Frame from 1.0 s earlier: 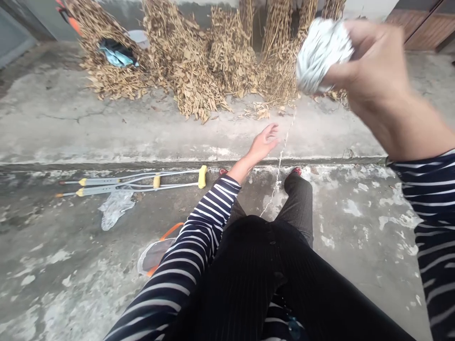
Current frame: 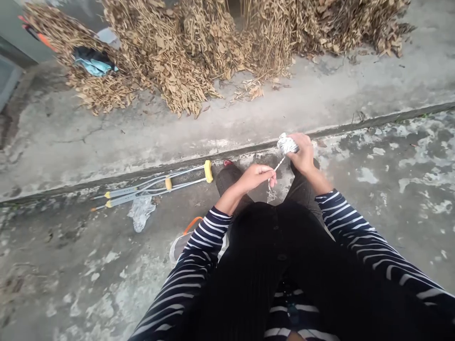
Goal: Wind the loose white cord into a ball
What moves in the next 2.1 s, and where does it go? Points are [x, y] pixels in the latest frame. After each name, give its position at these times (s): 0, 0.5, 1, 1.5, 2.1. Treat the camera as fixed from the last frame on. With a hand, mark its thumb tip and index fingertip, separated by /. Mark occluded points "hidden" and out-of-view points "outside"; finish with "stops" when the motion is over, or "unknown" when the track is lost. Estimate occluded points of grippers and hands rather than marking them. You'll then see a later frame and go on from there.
ball of white cord: [287, 144] [275, 170] [277, 175] [282, 169] [290, 148]
left hand: [277, 173]/[273, 183] [269, 154]/[266, 163] [270, 163]/[268, 171] [274, 158]/[273, 166] [280, 160]/[280, 170]
right hand: [288, 153]/[285, 139] [282, 178]/[274, 160] [282, 182]/[277, 164] [278, 177]/[281, 159] [286, 154]/[287, 143]

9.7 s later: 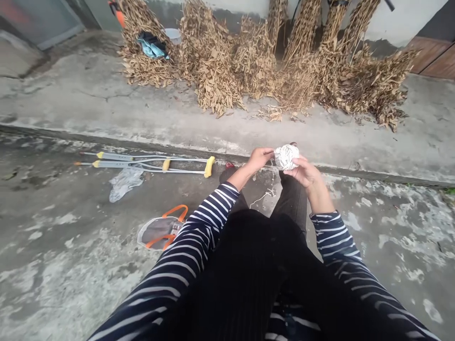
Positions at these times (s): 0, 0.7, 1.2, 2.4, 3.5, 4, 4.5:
ball of white cord: [287, 156] [282, 163] [276, 175] [283, 182] [289, 159] [289, 143] [290, 139]
left hand: [279, 153]/[280, 154] [273, 154]/[274, 157] [258, 149]/[261, 151] [273, 181]/[270, 182] [279, 167]/[279, 171] [279, 162]/[277, 169] [278, 172]/[273, 183]
right hand: [289, 159]/[286, 151] [288, 164]/[283, 154] [280, 182]/[274, 167] [284, 187]/[279, 179] [289, 163]/[285, 151] [286, 145]/[288, 136] unknown

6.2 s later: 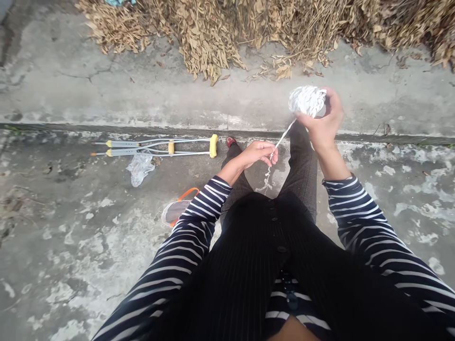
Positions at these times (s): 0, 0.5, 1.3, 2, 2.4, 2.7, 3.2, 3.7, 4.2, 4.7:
ball of white cord: [307, 101] [286, 149] [309, 153] [310, 98] [294, 143] [294, 163] [305, 141] [314, 149] [312, 138] [323, 121]
left hand: [281, 149]/[276, 157] [276, 148]/[274, 154] [280, 155]/[274, 160] [284, 151]/[279, 156] [275, 145]/[270, 151] [281, 148]/[276, 154] [285, 168]/[284, 169] [253, 149]/[255, 146] [287, 153]/[286, 159] [264, 164]/[265, 166]
right hand: [294, 112]/[307, 84] [290, 159]/[280, 142] [313, 154]/[300, 148] [296, 110]/[312, 89] [295, 153]/[291, 135] [301, 169]/[287, 155] [313, 145]/[301, 134] [321, 154]/[314, 144] [309, 148]/[312, 134] [324, 127]/[325, 121]

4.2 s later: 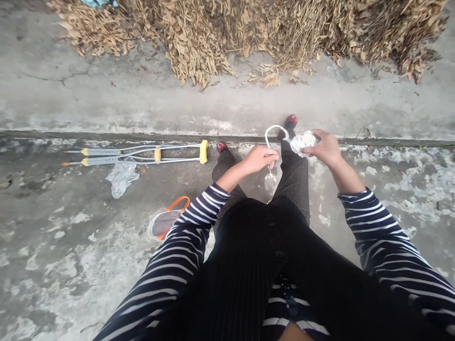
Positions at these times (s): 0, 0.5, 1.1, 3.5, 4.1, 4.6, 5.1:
ball of white cord: [303, 143] [312, 127] [292, 147] [325, 49] outside outside [311, 92]
left hand: [279, 158]/[279, 163] [257, 169]/[258, 171] [274, 135]/[275, 140] [274, 133]/[271, 140] unknown
right hand: [300, 153]/[302, 139] [314, 133]/[315, 127] [293, 154]/[289, 138] unknown

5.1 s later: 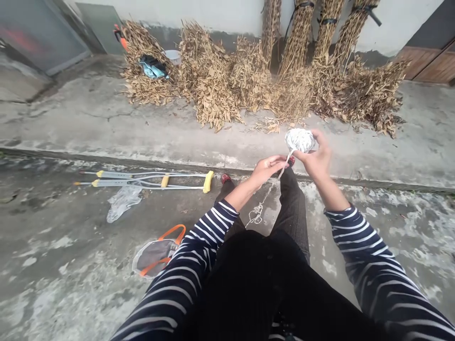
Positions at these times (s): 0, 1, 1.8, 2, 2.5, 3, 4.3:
ball of white cord: [300, 141] [286, 171] [270, 194] [270, 194] [282, 188] [288, 180] [288, 164]
left hand: [285, 164]/[285, 161] [257, 170]/[258, 177] [252, 168]/[253, 168] [249, 172]/[251, 172] [265, 190]/[268, 187] [275, 187]/[275, 189] [277, 189]/[276, 195]
right hand: [293, 150]/[305, 134] [281, 180]/[288, 165] [274, 207]/[271, 180] [273, 207]/[270, 178] [279, 202]/[278, 178] [291, 187]/[287, 175] [283, 169]/[288, 159]

